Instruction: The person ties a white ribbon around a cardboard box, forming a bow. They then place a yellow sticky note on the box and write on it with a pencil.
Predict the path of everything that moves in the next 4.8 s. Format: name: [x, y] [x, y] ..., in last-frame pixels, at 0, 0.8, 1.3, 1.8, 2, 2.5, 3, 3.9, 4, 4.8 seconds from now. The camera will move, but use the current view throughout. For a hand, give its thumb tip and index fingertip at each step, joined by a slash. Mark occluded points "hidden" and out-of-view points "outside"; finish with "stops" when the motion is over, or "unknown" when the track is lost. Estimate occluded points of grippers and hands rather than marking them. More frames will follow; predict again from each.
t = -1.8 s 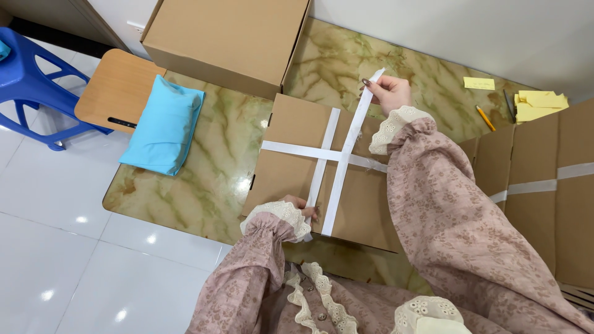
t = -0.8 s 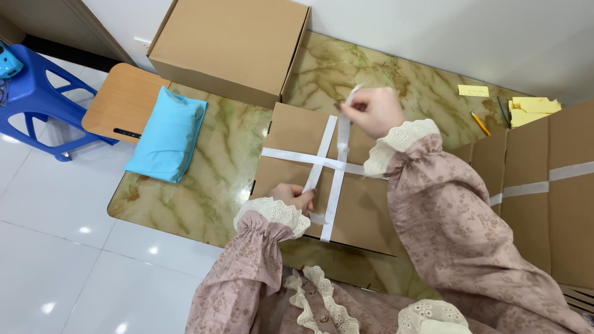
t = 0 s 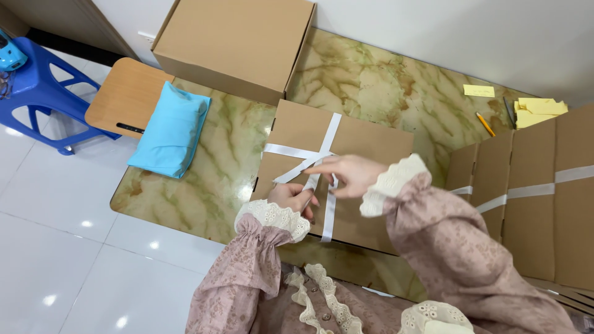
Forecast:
white ribbon: [322, 158] [332, 157] [332, 156] [331, 156] [331, 156] [332, 160] [328, 162] [326, 163] [327, 163] [333, 166]
left hand: [312, 196]/[317, 206] [313, 166]/[302, 163] [315, 167]/[311, 163] [319, 162]/[314, 169] [322, 160]/[319, 167] [318, 168]/[317, 173] [328, 164]/[324, 174] [322, 167]/[318, 178] [324, 168]/[321, 177] [320, 168]/[319, 170]
right hand: [332, 191]/[307, 171] [342, 182]/[346, 193] [340, 181]/[341, 190] [337, 184]/[341, 193] [330, 190]/[339, 200] [320, 144]/[326, 163] [313, 131]/[315, 138] [330, 173]/[325, 165] [327, 173]/[328, 174] [368, 158]/[371, 166]

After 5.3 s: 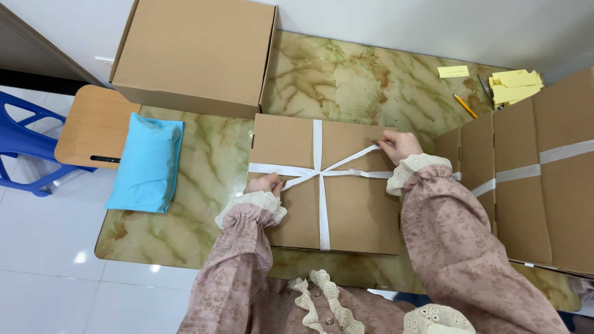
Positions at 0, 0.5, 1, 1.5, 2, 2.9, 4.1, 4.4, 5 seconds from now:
left hand: [282, 186]/[280, 189] [288, 182]/[284, 189] [297, 171]/[291, 180] [301, 185]/[305, 151] [308, 178]/[317, 165] [327, 167]/[325, 177] [322, 158]/[329, 164] stops
right hand: [379, 144]/[383, 144] [371, 142]/[375, 130] [304, 178]/[303, 173] [312, 171]/[313, 172] [317, 170]/[315, 170] [348, 174]/[349, 169] [334, 156]/[332, 166] [337, 155]/[342, 172] [327, 165]/[329, 169]

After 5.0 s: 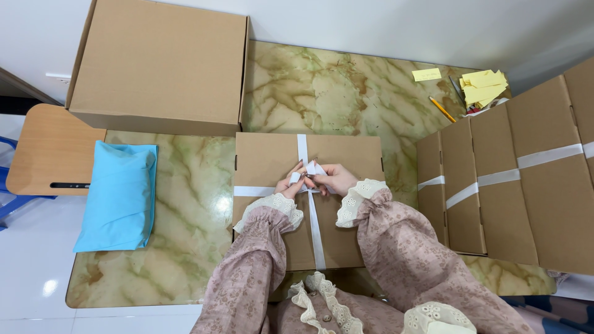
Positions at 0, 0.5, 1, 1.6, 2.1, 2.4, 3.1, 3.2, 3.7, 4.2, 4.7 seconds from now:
left hand: [306, 174]/[314, 182] [305, 175]/[314, 183] [303, 175]/[311, 183] [298, 180]/[293, 195] [310, 177]/[313, 175] [313, 170]/[320, 168] [299, 181]/[301, 177] [298, 179]/[300, 178] [297, 184]/[298, 181] [305, 185]/[302, 184] [304, 186]/[297, 185]

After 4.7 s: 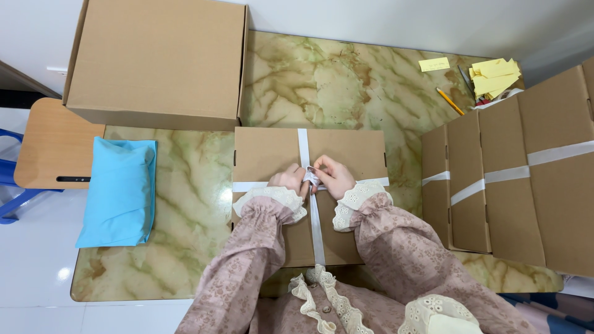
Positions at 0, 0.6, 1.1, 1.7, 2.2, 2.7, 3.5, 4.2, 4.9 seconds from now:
left hand: [307, 183]/[300, 182] [306, 179]/[308, 176] [307, 181]/[308, 183] [309, 185]/[309, 185] [309, 184]/[309, 186] [307, 177]/[309, 186] [288, 182]/[286, 186] [270, 179]/[268, 169] [260, 212]/[226, 199]
right hand: [312, 173]/[311, 172] [311, 174]/[312, 173] [309, 171]/[307, 165] [310, 169]/[305, 163] [319, 191]/[323, 181] [318, 184]/[322, 186] [332, 189]/[336, 189] [349, 179]/[350, 167] [364, 190]/[382, 166]

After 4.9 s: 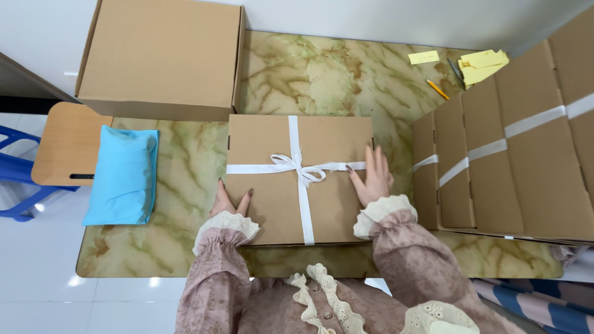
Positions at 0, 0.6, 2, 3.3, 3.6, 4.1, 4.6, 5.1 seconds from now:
white ribbon: [299, 168] [299, 168] [313, 159] [311, 122] [313, 103] [313, 66] [307, 56] [287, 93]
cardboard box with ribbon: [301, 179] [303, 180] [317, 173] [310, 136] [312, 116] [313, 80] [308, 68] [286, 110]
left hand: [251, 192]/[219, 181] [254, 197]/[229, 189] [261, 244]/[244, 185] [264, 195]/[244, 146] [284, 165]/[262, 125] [280, 133]/[268, 91] [275, 118]/[261, 77] [282, 139]/[265, 100]
right hand: [349, 170]/[367, 147] [357, 197]/[377, 178] [366, 213]/[397, 190] [363, 163]/[384, 159] [367, 141]/[386, 140] [365, 101]/[383, 103] [360, 90]/[376, 91] [358, 112]/[380, 102]

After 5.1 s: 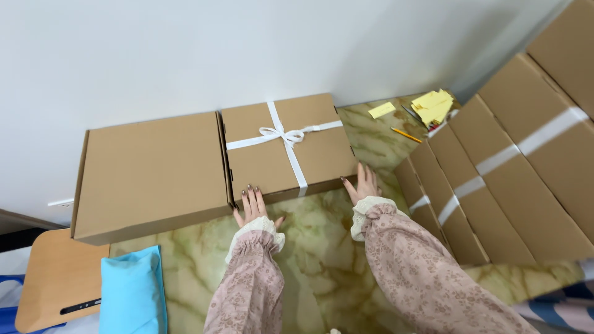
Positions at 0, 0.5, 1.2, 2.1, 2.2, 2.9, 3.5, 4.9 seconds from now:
left hand: [281, 220]/[257, 190] [300, 243]/[283, 215] [340, 278]/[320, 260] [338, 222]/[320, 206] [339, 215]/[321, 201] [336, 184]/[317, 167] [333, 159]/[314, 145] [309, 207]/[318, 222]
right hand: [345, 178]/[360, 163] [350, 212]/[361, 195] [390, 246]/[390, 230] [371, 211]/[373, 199] [369, 204]/[371, 193] [406, 119]/[418, 111] [419, 113]/[420, 113] [352, 213]/[343, 211]

